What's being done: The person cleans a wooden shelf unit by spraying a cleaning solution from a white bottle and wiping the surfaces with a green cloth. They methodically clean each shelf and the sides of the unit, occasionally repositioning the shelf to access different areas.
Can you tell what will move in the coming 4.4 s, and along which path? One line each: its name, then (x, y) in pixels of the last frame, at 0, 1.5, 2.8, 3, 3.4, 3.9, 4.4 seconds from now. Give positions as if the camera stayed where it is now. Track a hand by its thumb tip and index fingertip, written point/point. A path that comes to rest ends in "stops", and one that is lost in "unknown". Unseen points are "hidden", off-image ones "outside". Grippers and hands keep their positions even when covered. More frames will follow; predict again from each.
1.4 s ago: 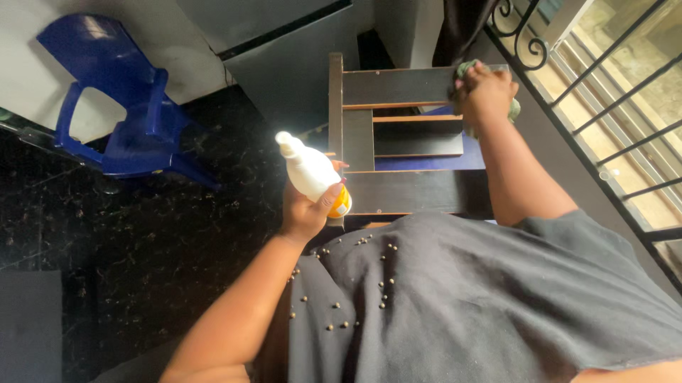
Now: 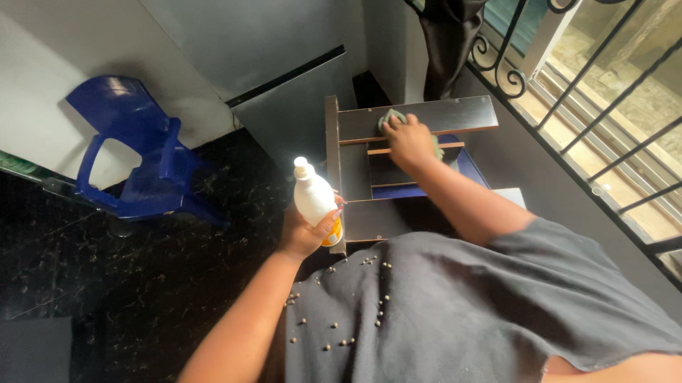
green cloth: (394, 123) (353, 139) (463, 108) (415, 114) (437, 116) (392, 122) (483, 124)
left hand: (338, 212)/(332, 198) (335, 221)/(328, 199) stops
right hand: (397, 142)/(385, 124) (369, 154)/(353, 152) (467, 115)/(466, 113) (408, 123)/(403, 120) (450, 140)/(430, 126) (395, 139)/(386, 129) (455, 121)/(457, 122)

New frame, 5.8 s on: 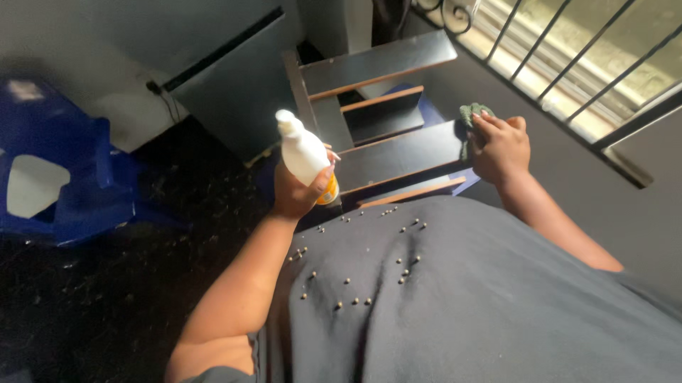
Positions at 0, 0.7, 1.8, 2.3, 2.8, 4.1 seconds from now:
white spray bottle with orange label: (307, 157) (282, 181) (273, 188) (263, 187) (267, 197) (285, 186)
green cloth: (474, 118) (401, 138) (424, 143) (344, 166) (331, 117) (482, 118)
left hand: (330, 169)/(325, 152) (312, 190)/(296, 166) (300, 195)/(285, 171) (294, 194)/(279, 172) (292, 207)/(283, 186) (312, 198)/(299, 172)
right hand: (469, 137)/(470, 120) (415, 150)/(399, 144) (442, 160)/(431, 155) (370, 173)/(353, 171) (339, 118)/(325, 118) (490, 140)/(475, 131)

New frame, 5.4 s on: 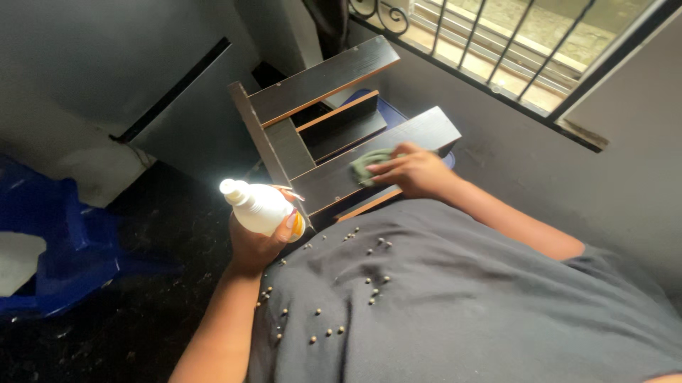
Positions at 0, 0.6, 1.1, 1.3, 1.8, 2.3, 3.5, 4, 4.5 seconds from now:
white spray bottle with orange label: (263, 210) (265, 206) (393, 175) (429, 152) (490, 132) (453, 128) (256, 202) (256, 214) (264, 210)
green cloth: (370, 168) (470, 149) (412, 160) (381, 165) (489, 194) (459, 197) (383, 153) (330, 181) (335, 158)
left hand: (294, 216)/(279, 194) (296, 214)/(290, 192) (402, 218)/(389, 150) (381, 224)/(368, 151) (331, 226)/(319, 173) (372, 225)/(346, 158) (294, 232)/(273, 206) (291, 237)/(265, 208) (293, 235)/(265, 203)
right hand: (394, 183)/(376, 182) (469, 144)/(457, 127) (371, 235)/(357, 199) (404, 208)/(393, 160) (454, 172)/(461, 134) (418, 185)/(409, 137) (375, 167)/(372, 135) (342, 207)/(314, 170) (358, 173)/(337, 151)

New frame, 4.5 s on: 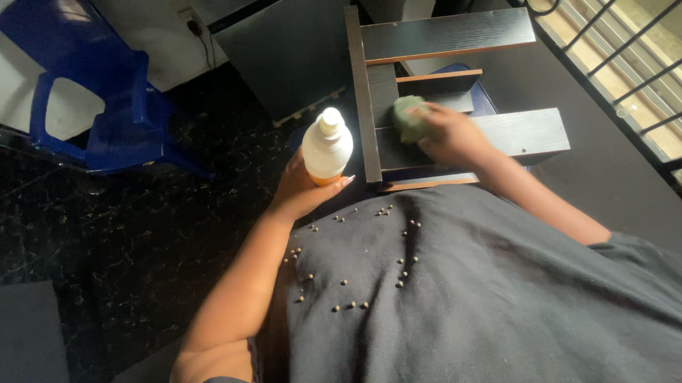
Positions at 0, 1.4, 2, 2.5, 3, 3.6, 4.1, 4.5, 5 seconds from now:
white spray bottle with orange label: (327, 148) (335, 134) (359, 130) (365, 134) (356, 114) (369, 114) (366, 103) stops
green cloth: (410, 118) (419, 138) (470, 138) (470, 144) (487, 143) (507, 153) (493, 154) (513, 159) (519, 161)
left hand: (347, 184)/(330, 141) (359, 182)/(359, 140) (370, 188)/(365, 140) (369, 180)/(359, 143) (370, 175)/(359, 136) (376, 177)/(360, 125) (373, 178)/(364, 138) stops
right hand: (428, 143)/(415, 112) (423, 163)/(424, 149) (502, 124)/(501, 109) (479, 162)/(472, 130) (420, 154)/(419, 138) (441, 135)/(444, 136) (428, 133)/(433, 132) (439, 134)/(462, 121) (437, 138)/(464, 124)

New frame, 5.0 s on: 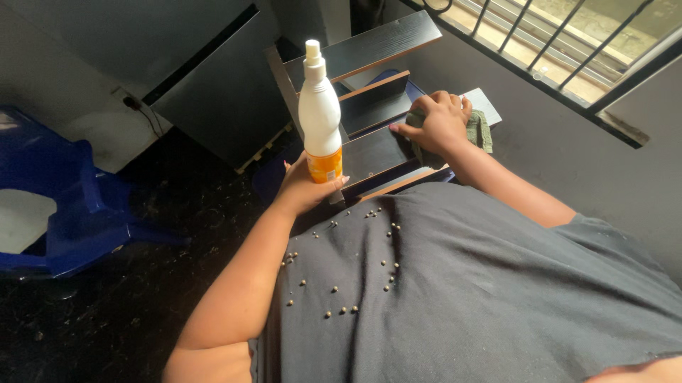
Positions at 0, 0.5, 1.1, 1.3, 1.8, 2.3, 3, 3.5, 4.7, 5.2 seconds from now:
white spray bottle with orange label: (320, 117) (319, 115) (318, 118) (319, 118) (320, 118) (318, 126) (329, 123) (328, 122) (429, 98) (407, 133)
green cloth: (473, 130) (475, 129) (473, 129) (474, 128) (474, 127) (461, 127) (455, 118) (469, 121) (476, 108) (476, 108)
right hand: (395, 130)/(415, 112) (393, 129)/(414, 111) (390, 128)/(413, 110) (392, 129)/(413, 110) (398, 122)/(411, 108) (393, 126)/(400, 118) (392, 131)/(395, 128) (404, 132)/(407, 130) (423, 108)/(409, 62) (403, 134)/(391, 112)

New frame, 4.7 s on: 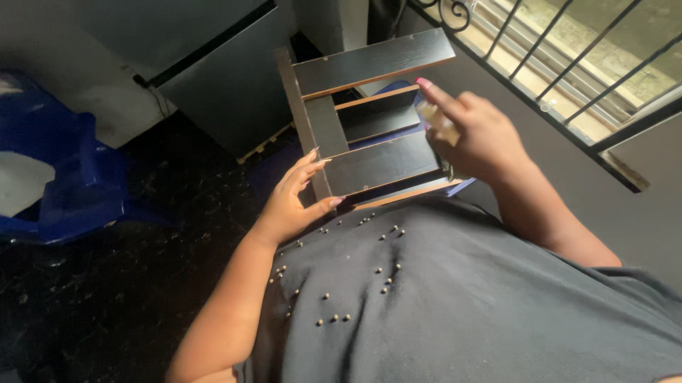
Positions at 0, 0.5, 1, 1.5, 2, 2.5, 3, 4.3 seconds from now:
white spray bottle with orange label: (439, 124) (412, 153) (412, 154) (429, 148) (315, 173) (312, 179) (320, 175) (326, 173)
green cloth: (447, 167) (447, 167) (447, 167) (447, 167) (447, 167) (450, 149) (462, 142) (460, 130)
left hand: (338, 202)/(325, 162) (338, 201)/(334, 171) (333, 195)/(332, 173) (339, 199)/(336, 172) (334, 193)/(313, 163) (326, 196)/(307, 155) (333, 194)/(318, 168) (337, 190)/(324, 162)
right hand: (432, 133)/(423, 87) (408, 154)/(398, 131) (412, 156)/(403, 133) (401, 139)/(393, 93) (416, 122)/(428, 93) (418, 148)/(421, 135) (398, 137)/(400, 133) (400, 135)/(398, 138)

